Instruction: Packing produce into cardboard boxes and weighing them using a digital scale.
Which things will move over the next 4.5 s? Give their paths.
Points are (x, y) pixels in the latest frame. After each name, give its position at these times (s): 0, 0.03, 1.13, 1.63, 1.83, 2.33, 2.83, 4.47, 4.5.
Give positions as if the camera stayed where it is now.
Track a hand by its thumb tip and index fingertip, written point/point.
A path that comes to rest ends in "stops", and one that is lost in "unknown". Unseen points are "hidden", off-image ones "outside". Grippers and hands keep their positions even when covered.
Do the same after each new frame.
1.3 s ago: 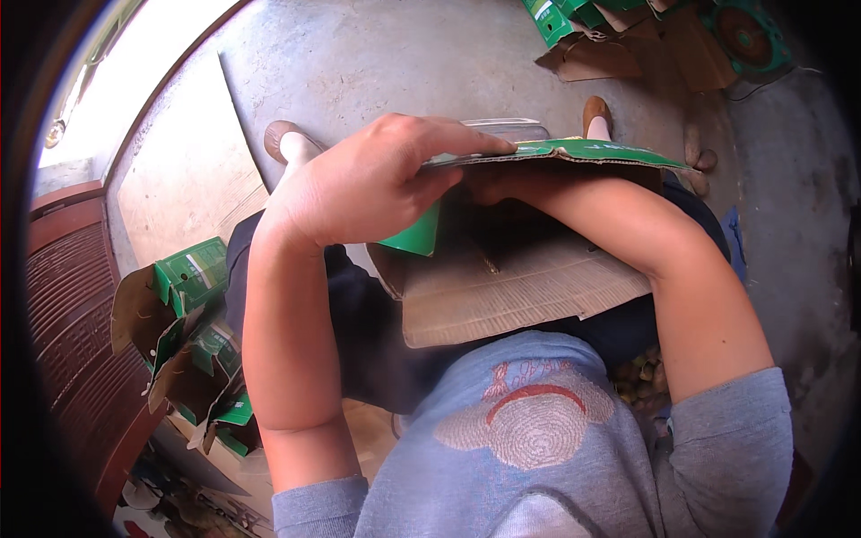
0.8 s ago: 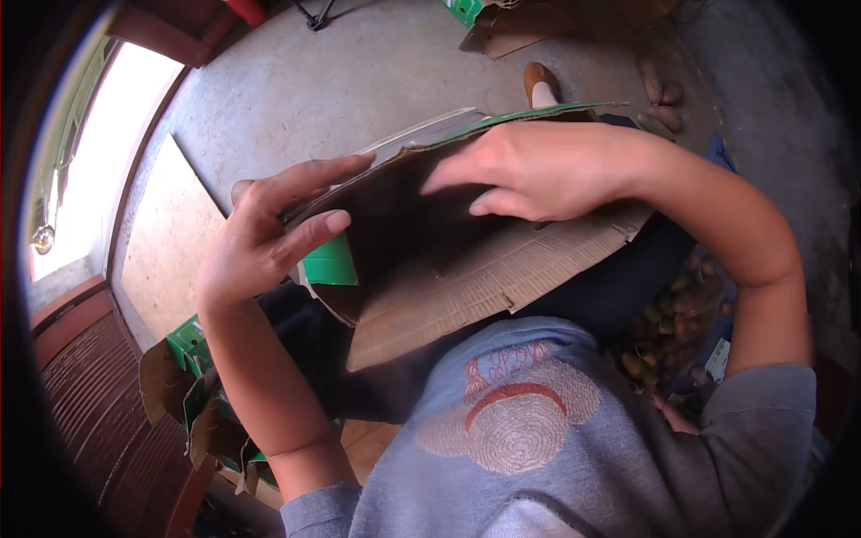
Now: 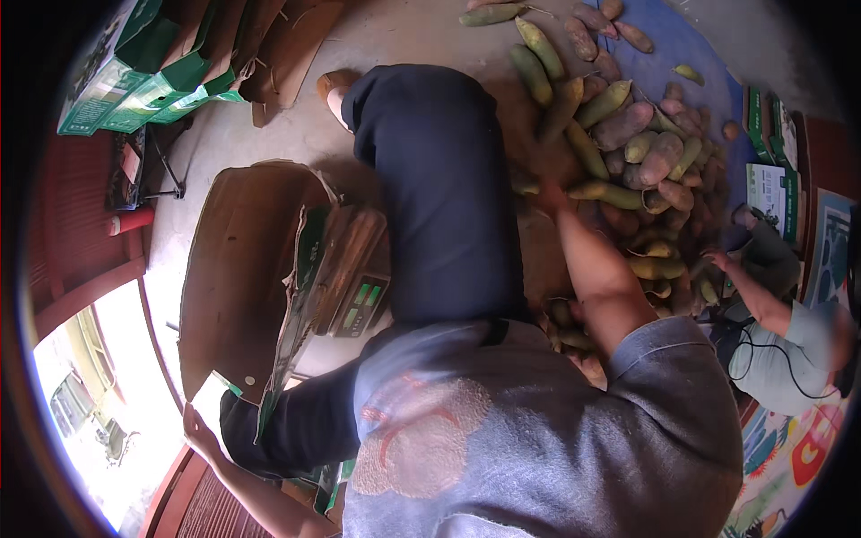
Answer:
large elongated green fruit with a stem: (522, 180) (521, 179) (553, 196) (564, 160) (606, 77) hidden (230, 337) hidden hidden
left hand: (193, 408)/(187, 399) (194, 412)/(188, 402) (193, 414)/(188, 403) (186, 420)/(180, 409) (166, 418)/(160, 404) (148, 389)/(141, 352) (187, 376)/(177, 354) (156, 392)/(143, 376) (159, 397)/(145, 382)
right hand: (528, 193)/(537, 174) (523, 192)/(531, 173) (543, 209)/(561, 195) (576, 156)/(567, 154) (627, 74)/(608, 63) unknown

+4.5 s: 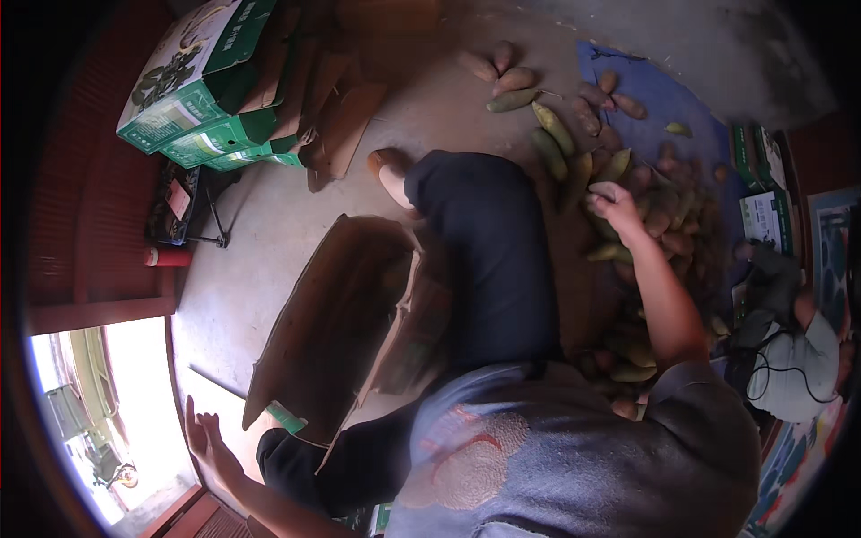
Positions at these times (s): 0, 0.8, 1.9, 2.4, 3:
left hand: (208, 413)/(192, 397) (229, 455)/(220, 447) (233, 450)/(232, 443) (231, 452)/(227, 443) (231, 455)/(225, 446)
right hand: (594, 196)/(590, 188) (526, 281)/(534, 252) (529, 271)/(529, 257) (527, 293)/(530, 282) (531, 284)/(536, 275)

